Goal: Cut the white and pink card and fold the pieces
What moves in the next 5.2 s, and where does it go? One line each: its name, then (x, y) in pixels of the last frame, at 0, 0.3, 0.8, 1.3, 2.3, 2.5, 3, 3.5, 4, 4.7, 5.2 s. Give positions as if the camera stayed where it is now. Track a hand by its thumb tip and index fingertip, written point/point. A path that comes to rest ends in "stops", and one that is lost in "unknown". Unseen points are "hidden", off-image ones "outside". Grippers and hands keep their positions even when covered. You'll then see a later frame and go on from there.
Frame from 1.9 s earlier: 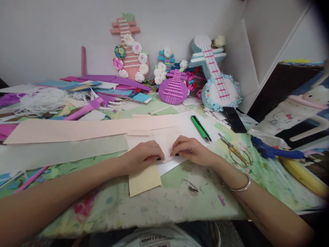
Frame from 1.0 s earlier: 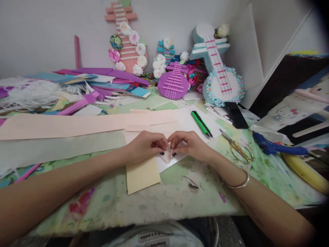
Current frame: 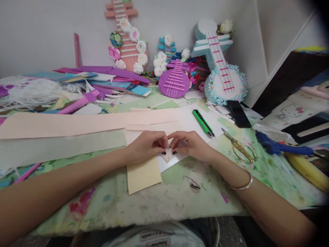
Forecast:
left hand: (164, 150)/(166, 149) (162, 147)/(166, 148) (166, 146)/(166, 153) (161, 162)/(165, 163) (156, 168)/(167, 164) (155, 169)/(169, 164) (155, 170)/(169, 165) (152, 169)/(169, 165) (154, 171)/(171, 163) (155, 171)/(172, 166) (155, 172)/(173, 166)
right hand: (175, 150)/(166, 142) (174, 150)/(167, 141) (173, 152)/(165, 141) (176, 153)/(166, 142) (174, 154)/(164, 141) (175, 155)/(164, 141) (174, 155)/(164, 141) (177, 152)/(172, 147) (176, 156)/(178, 155) (182, 153)/(184, 152) (181, 154)/(184, 152)

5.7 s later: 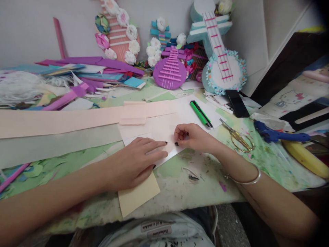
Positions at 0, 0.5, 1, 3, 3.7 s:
left hand: (151, 163)/(166, 159) (154, 148)/(157, 147) (158, 148)/(160, 147) (159, 149)/(161, 150) (153, 149)/(158, 146)
right hand: (180, 143)/(177, 142) (178, 156)/(168, 163) (177, 159)/(167, 164) (176, 163)/(171, 164) (174, 166)/(172, 167)

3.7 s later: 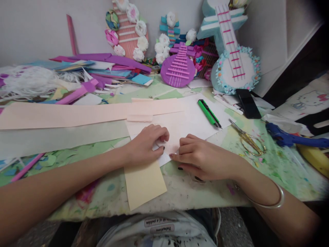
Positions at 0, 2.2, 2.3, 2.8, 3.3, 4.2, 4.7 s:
small pink card piece: (171, 134) (168, 133) (168, 132) (170, 133) (170, 133) (176, 129) (185, 117)
yellow card piece: (144, 181) (144, 181) (144, 181) (146, 175) (212, 110) (208, 113) (208, 113)
left hand: (160, 147)/(165, 144) (149, 152)/(151, 148) (151, 146)/(155, 145) (154, 141)/(162, 143) (153, 137)/(155, 142) (153, 147)/(153, 157) (157, 136)/(160, 137)
right hand: (181, 165)/(178, 165) (180, 162)/(175, 164) (177, 164)/(168, 160) (173, 184)/(165, 186) (212, 108)/(207, 109) (186, 125)/(177, 116) (190, 119)/(194, 102)

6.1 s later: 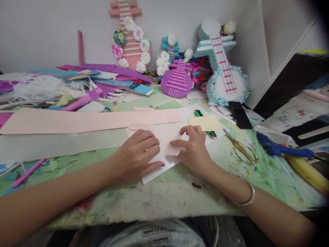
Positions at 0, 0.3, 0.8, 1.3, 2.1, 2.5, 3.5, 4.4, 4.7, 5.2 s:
small pink card piece: (168, 140) (165, 140) (165, 146) (164, 146) (164, 139) (164, 142) (164, 146) stops
left hand: (163, 162)/(156, 157) (162, 156)/(164, 157) (161, 157)/(162, 161) (157, 145)/(156, 148) (151, 145)/(152, 148) (154, 150)/(159, 155) (158, 153)/(161, 158) (159, 151)/(163, 148) (159, 151)/(163, 149) (159, 150)/(159, 154)
right hand: (181, 146)/(172, 145) (170, 153)/(168, 153) (172, 155)/(164, 157) (175, 146)/(170, 147) (176, 146)/(170, 147) (179, 148)/(168, 148) (183, 156)/(170, 164) (169, 153)/(167, 153) stops

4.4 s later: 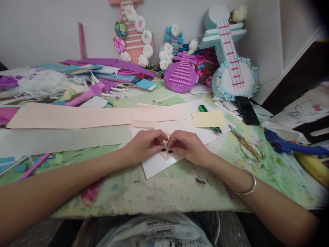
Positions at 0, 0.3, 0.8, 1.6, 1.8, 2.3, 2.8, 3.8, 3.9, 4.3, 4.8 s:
left hand: (162, 146)/(166, 143) (162, 146)/(166, 144) (162, 146)/(163, 150) (163, 152)/(162, 154) (162, 151)/(163, 154) (163, 151)/(164, 152) (163, 150)/(164, 152) (161, 160)/(167, 160) (160, 164)/(167, 161) (154, 167)/(166, 164) (152, 168)/(166, 161)

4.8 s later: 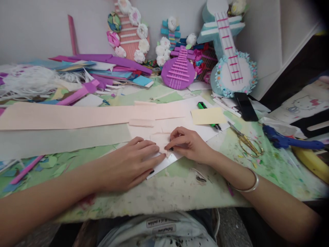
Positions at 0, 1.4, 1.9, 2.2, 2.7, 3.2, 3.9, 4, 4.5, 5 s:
left hand: (152, 167)/(165, 160) (169, 193)/(171, 158) (170, 194)/(171, 159) (168, 191)/(170, 159) (173, 191)/(170, 158) (166, 200)/(169, 164) (157, 161)/(162, 156) (157, 158)/(162, 156) (157, 147)/(158, 143) (155, 149)/(159, 143)
right hand: (173, 147)/(166, 150) (172, 147)/(172, 146) (174, 149)/(176, 146) (181, 144)/(180, 142) (176, 146)/(178, 144) (176, 145)/(178, 144) (177, 157)/(166, 160) (176, 158)/(165, 160) (175, 160)/(162, 161) (174, 160)/(162, 162)

